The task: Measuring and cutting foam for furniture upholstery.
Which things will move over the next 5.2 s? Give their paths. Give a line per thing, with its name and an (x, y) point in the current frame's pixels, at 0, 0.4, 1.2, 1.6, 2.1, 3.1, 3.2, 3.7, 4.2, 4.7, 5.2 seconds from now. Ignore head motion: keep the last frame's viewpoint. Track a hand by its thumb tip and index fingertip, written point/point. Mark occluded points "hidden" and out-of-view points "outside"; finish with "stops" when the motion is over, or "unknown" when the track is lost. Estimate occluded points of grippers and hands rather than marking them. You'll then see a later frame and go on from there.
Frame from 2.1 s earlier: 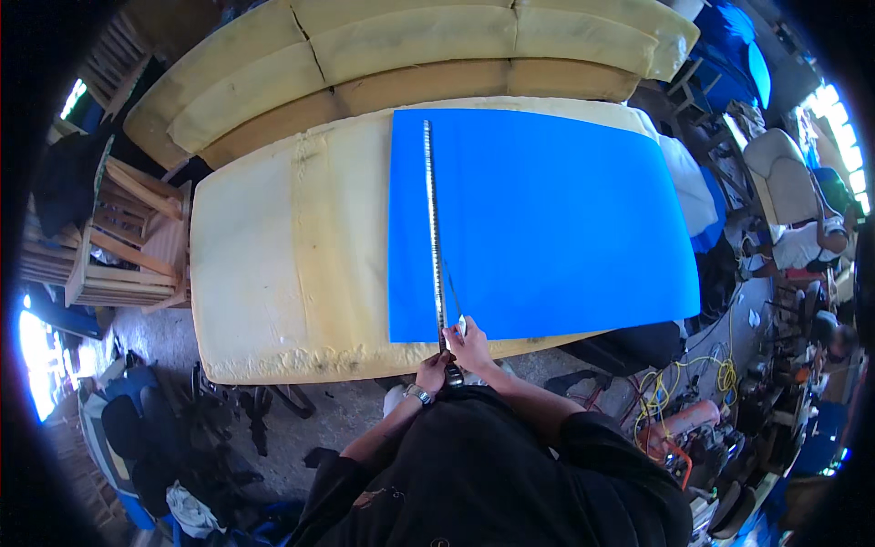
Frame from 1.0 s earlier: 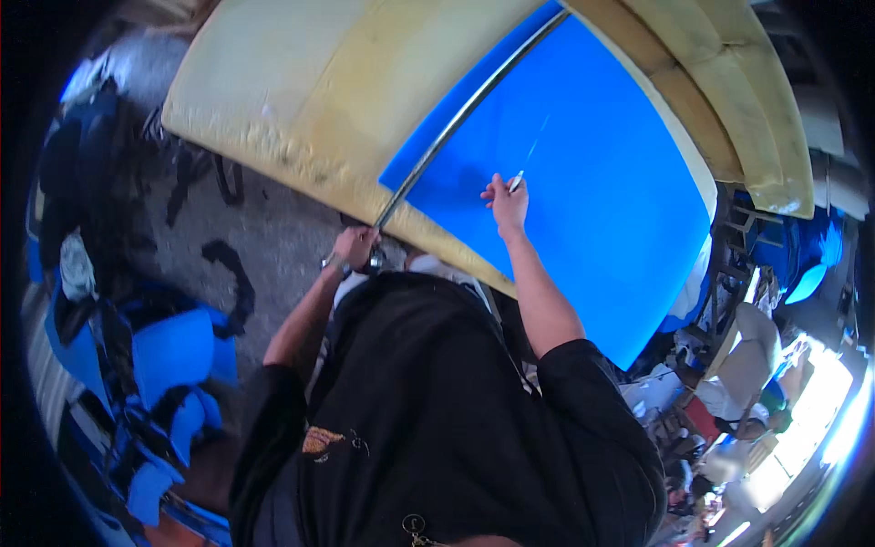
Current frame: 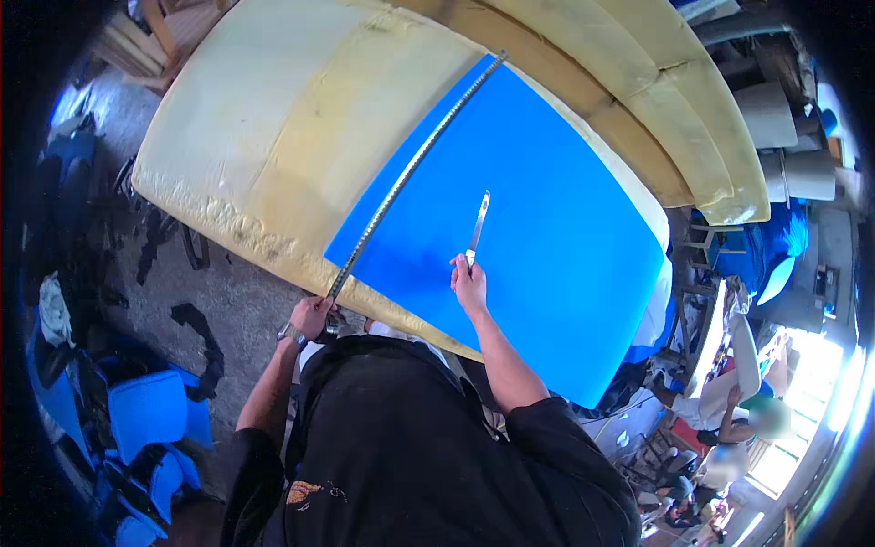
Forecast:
metal tape measure: (399, 186) (396, 180) (392, 184) (389, 188) (393, 186) (388, 191) (388, 192) (387, 193) (389, 192) (390, 191) (464, 204)
long knife with white handle: (479, 230) (491, 235) (475, 216) (452, 208) (447, 214) (425, 210) (423, 212) (421, 213) (420, 214) (425, 220) (539, 307)
left hand: (329, 300)/(329, 309) (321, 303)/(322, 313) (320, 295)/(319, 303) (321, 296)/(318, 303) (323, 294)/(320, 303) (323, 296)/(319, 306) (323, 296)/(319, 306) (323, 296)/(318, 307) (322, 296)/(318, 306) (324, 296)/(318, 305) (391, 317)/(389, 324)
right hand: (462, 256)/(453, 266) (471, 259)/(462, 269) (483, 246)/(482, 240) (473, 234)/(477, 226) (464, 240)/(469, 235) (455, 228)/(456, 219) (453, 230)/(454, 222) unknown

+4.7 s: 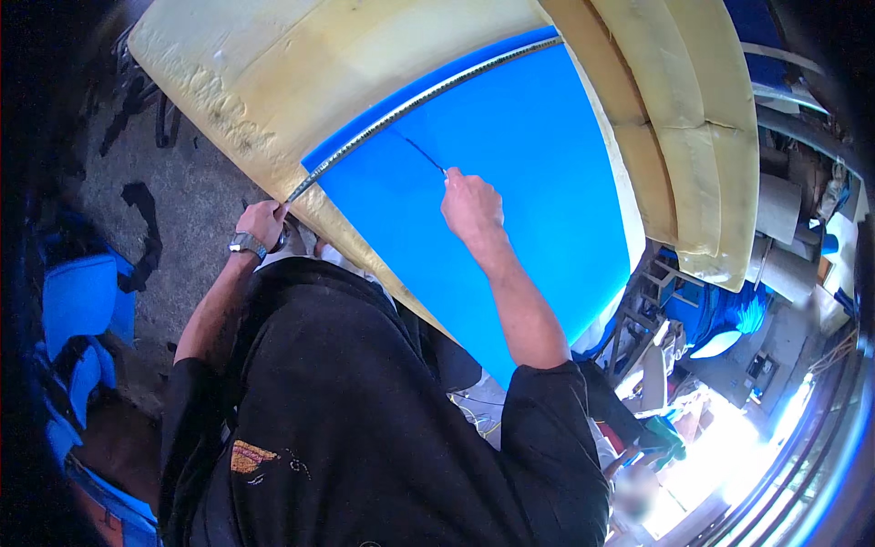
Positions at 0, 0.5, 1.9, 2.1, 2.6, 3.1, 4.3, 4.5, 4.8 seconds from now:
metal tape measure: (396, 115) (468, 156) (480, 217) (473, 220) (471, 230) stops
long knife with white handle: (428, 157) (510, 287) (538, 268) (527, 270) (490, 280) hidden (498, 275) stops
left hand: (286, 206)/(277, 215) (352, 248)/(346, 255) (373, 314)/(364, 316) stops
right hand: (450, 183)/(456, 181) (500, 316)/(501, 312) (536, 296)/(533, 290) (531, 299)/(531, 293) (505, 307)/(506, 296) unknown

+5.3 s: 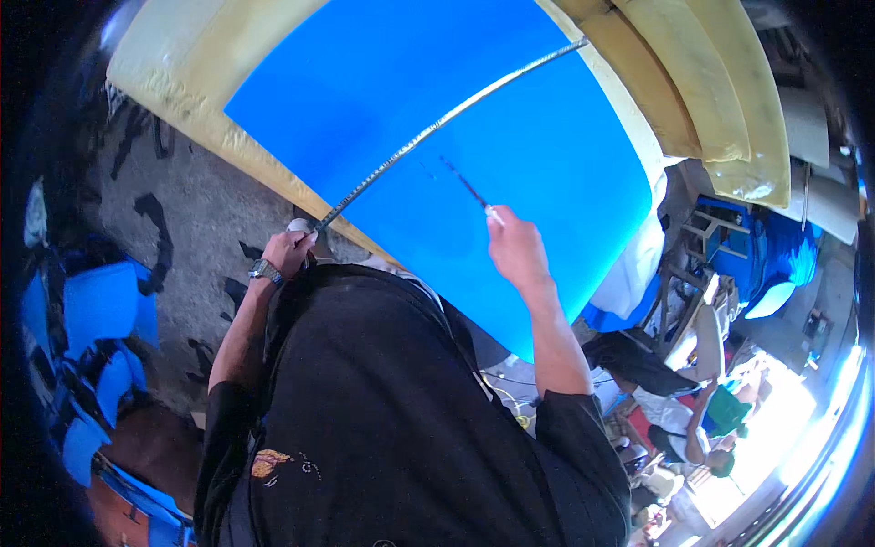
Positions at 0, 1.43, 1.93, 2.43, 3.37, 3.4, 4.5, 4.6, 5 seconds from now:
metal tape measure: (427, 133) (374, 89) (370, 87) (369, 83) (358, 69) (358, 69) (348, 72) (348, 71) (355, 75)
long knife with white handle: (468, 187) (503, 194) (509, 190) (507, 186) (475, 133) (473, 130) (461, 112) (457, 111) (477, 126)
left hand: (312, 236)/(303, 246) (301, 35)/(289, 34) (299, 33)/(290, 34) (294, 31)/(286, 33) (300, 32)/(288, 32) (300, 33)/(288, 32) (300, 39)/(291, 38) stops
right hand: (495, 221)/(497, 215) (466, 174)/(464, 185) (463, 177)/(465, 186) (462, 172)/(461, 183) (431, 133)/(435, 145) (431, 133)/(435, 145) (418, 130)/(432, 137) (418, 131)/(432, 138) (432, 134)/(441, 146)

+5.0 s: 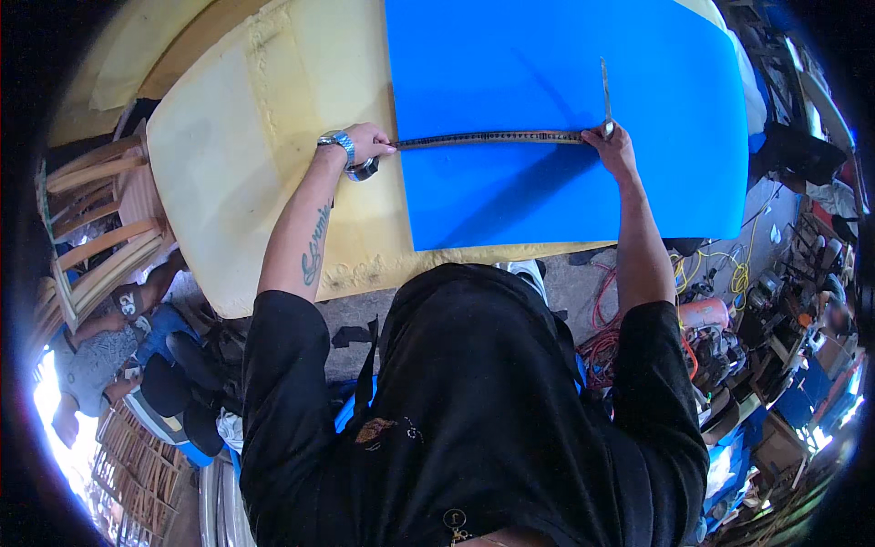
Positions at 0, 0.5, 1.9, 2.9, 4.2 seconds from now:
metal tape measure: (481, 135) (480, 133) (491, 136) (488, 134) (474, 4)
long knife with white handle: (607, 100) (613, 97) (618, 171) (616, 168) (649, 147)
left hand: (393, 151)/(385, 150) (392, 150)/(386, 150) (392, 150)/(375, 155) (392, 149)/(373, 154) (382, 19)/(375, 25)
right hand: (584, 132)/(595, 135) (588, 129)/(598, 131) (632, 205)/(633, 193) (628, 200)/(628, 189) (654, 175)/(656, 170)

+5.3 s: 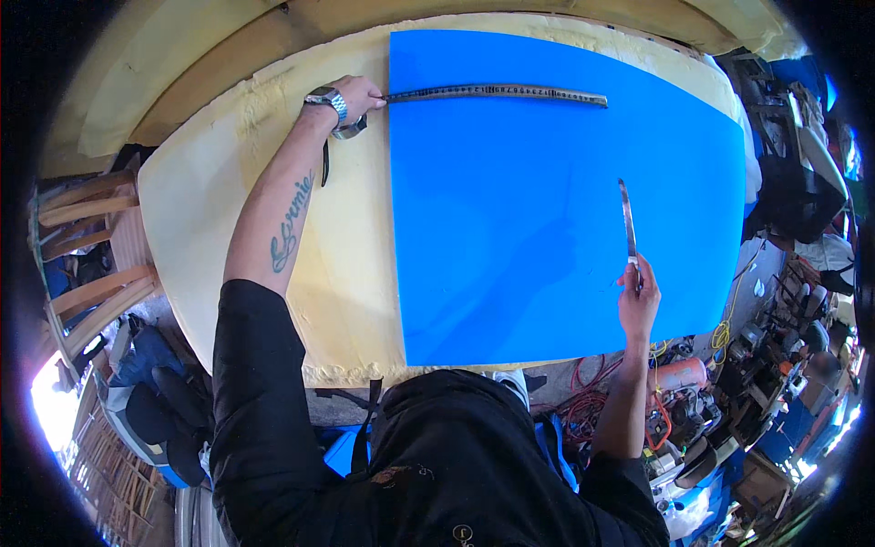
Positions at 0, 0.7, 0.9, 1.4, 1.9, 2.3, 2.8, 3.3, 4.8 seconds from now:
metal tape measure: (484, 90) (484, 89) (486, 90) (485, 92) (486, 92) (483, 92) (471, 86) (466, 49) (398, 302)
long knife with white handle: (630, 232) (636, 192) (640, 172) (635, 146) (622, 139) (631, 134) (630, 154) (676, 325) (561, 355)
blue foam sheet: (578, 189) (578, 189) (578, 189) (578, 189) (578, 189) (578, 189) (578, 189) (553, 189) (440, 170)
left hand: (383, 102)/(373, 107) (380, 102)/(370, 106) (379, 103)/(371, 105) (376, 104)/(362, 108) (374, 104)/(364, 108) (372, 104)/(359, 109) (367, 105)/(357, 109) (410, 134)/(407, 146) (320, 335)/(317, 328)
right hand: (632, 265)/(634, 256) (638, 226)/(639, 219) (643, 205)/(646, 198) (641, 184)/(642, 175) (636, 177)/(633, 169) (642, 178)/(638, 172) (643, 198)/(638, 195) (654, 313)/(650, 329) (530, 356)/(532, 362)

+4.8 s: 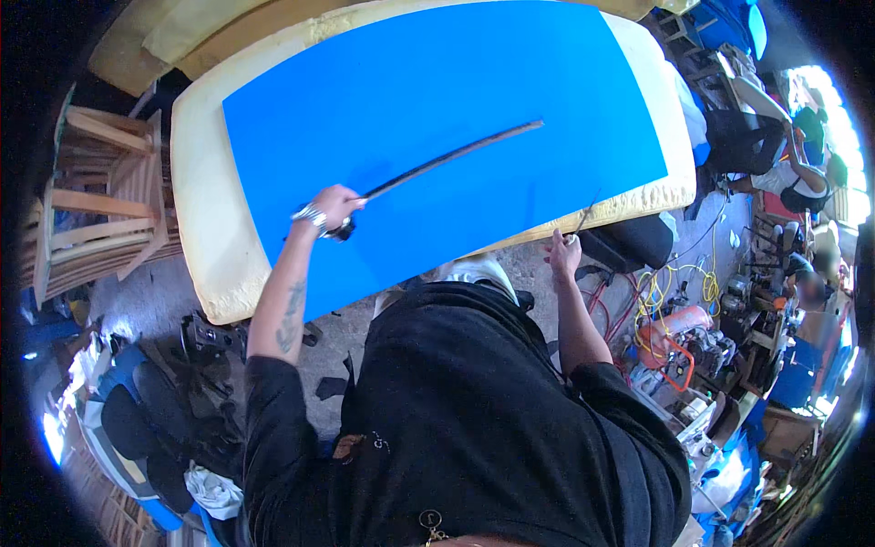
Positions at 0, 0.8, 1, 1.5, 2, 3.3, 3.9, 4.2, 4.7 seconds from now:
metal tape measure: (440, 160) (448, 150) (448, 149) (452, 152) (460, 148) (573, 120) stops
long knife with white handle: (582, 220) (466, 136) (432, 132) (455, 122) (579, 148) (658, 188) (653, 169) (647, 165) (654, 128)
left hand: (360, 202)/(354, 205) (390, 182)/(382, 187) (392, 176)/(384, 183) (392, 179)/(381, 187) (388, 179)/(376, 188) (509, 135)/(498, 140) (523, 131)/(512, 137) stops
right hand: (556, 228)/(559, 239) (481, 159)/(483, 151) (456, 148)/(458, 141) (465, 141)/(473, 130) (591, 165)/(591, 163) (658, 211)/(654, 212) (658, 191)/(655, 191) (654, 186)/(650, 186) (666, 146)/(662, 143)

